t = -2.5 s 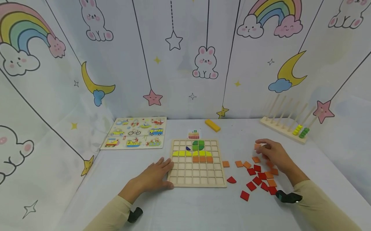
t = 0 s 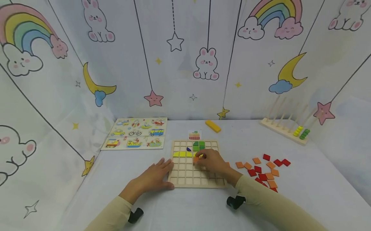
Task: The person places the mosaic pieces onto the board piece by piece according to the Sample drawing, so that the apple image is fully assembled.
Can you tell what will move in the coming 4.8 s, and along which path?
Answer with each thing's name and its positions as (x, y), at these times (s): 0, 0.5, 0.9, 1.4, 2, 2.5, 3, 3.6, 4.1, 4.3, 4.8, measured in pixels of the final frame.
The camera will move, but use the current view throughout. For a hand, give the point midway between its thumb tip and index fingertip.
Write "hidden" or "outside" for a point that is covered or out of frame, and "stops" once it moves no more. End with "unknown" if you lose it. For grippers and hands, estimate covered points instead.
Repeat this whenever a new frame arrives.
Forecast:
orange square tile: (257, 160) (257, 160) (257, 160) (257, 160) (257, 160) (258, 160) (257, 149) (235, 142) (192, 152) (186, 158) (182, 161)
right hand: (196, 160) (190, 160) (189, 161) (196, 155) (258, 156) (259, 163) (256, 148) (235, 142) (192, 153) (184, 158) (182, 161)

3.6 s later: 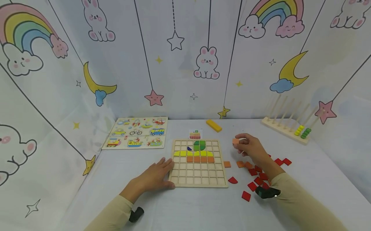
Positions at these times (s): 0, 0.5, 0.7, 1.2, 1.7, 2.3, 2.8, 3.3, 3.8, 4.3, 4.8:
orange square tile: (236, 141) (193, 151) (186, 157) (182, 160) stops
orange square tile: (227, 164) (227, 164) (227, 164) (227, 164) (227, 164) (227, 164) (227, 164) (227, 163) (225, 153) (206, 148) (181, 158)
right hand: (236, 141) (192, 152) (185, 157) (182, 160) (204, 146) (245, 159) (229, 164) (228, 162) (225, 153) (206, 148) (180, 158)

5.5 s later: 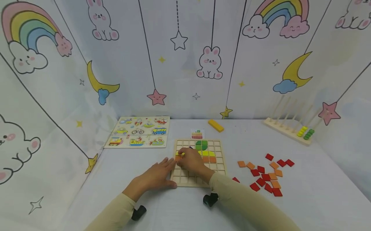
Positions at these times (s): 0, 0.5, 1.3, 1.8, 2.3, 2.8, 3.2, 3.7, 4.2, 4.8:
orange square tile: (242, 164) (242, 164) (242, 163) (242, 154) (232, 150) (193, 158) (179, 164) stops
right hand: (179, 158) (223, 148) (242, 165) (241, 152) (231, 150) (192, 159) (179, 166) (179, 164) (233, 147) (275, 165)

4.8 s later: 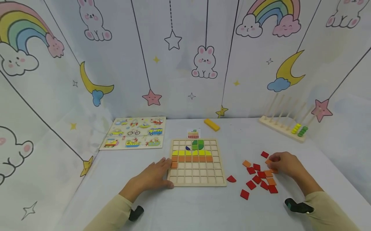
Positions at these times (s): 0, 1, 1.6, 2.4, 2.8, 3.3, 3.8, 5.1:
orange square tile: (269, 162) (258, 148) (220, 148) (183, 164) stops
orange square tile: (246, 164) (246, 164) (246, 164) (246, 164) (246, 164) (247, 164) (247, 164) (223, 152)
right hand: (270, 163) (260, 146) (220, 149) (182, 166) (182, 165) (226, 155) (247, 165) (224, 151)

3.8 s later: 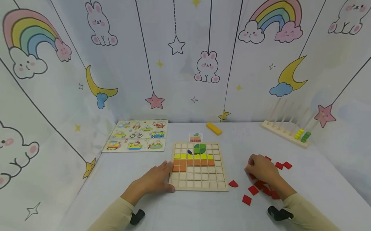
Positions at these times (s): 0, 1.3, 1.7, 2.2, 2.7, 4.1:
orange square tile: (249, 169) (225, 156) (206, 160) (190, 167) stops
right hand: (249, 169) (226, 155) (206, 161) (189, 168) (189, 169) (278, 178)

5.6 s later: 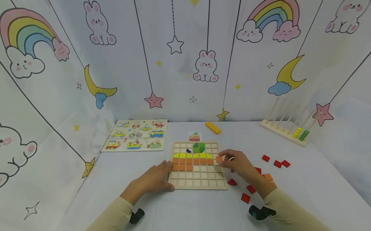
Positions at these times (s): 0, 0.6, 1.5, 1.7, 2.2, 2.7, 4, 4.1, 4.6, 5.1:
orange square tile: (219, 159) (197, 167) stops
orange square tile: (268, 177) (268, 177) (268, 177) (268, 177) (269, 170) (253, 158) (204, 167) stops
right hand: (220, 160) (197, 169) (269, 172) (270, 178) (270, 167) (255, 158) (204, 169) (204, 169) (249, 168) (268, 184)

